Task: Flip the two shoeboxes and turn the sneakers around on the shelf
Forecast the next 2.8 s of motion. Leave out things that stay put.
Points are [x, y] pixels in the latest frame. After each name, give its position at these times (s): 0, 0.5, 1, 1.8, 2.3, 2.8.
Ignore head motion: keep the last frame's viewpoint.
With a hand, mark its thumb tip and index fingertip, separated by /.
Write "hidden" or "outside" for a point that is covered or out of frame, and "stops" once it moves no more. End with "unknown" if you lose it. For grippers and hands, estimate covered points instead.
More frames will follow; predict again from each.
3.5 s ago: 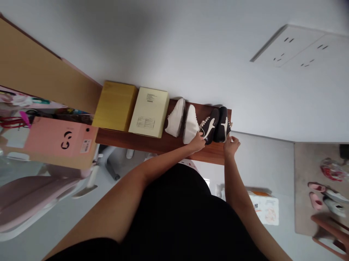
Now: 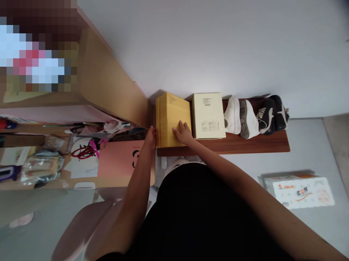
yellow shoebox: [173, 120] [172, 118] [179, 117] [172, 117] stops
left hand: [152, 125]/[160, 127] [163, 127]/[164, 121] [166, 128]/[171, 128] [161, 131]/[160, 130] [162, 130]/[160, 126] [162, 129]/[157, 125]
right hand: [173, 129]/[180, 122] [177, 127]/[182, 120] [188, 126]/[193, 118] unknown

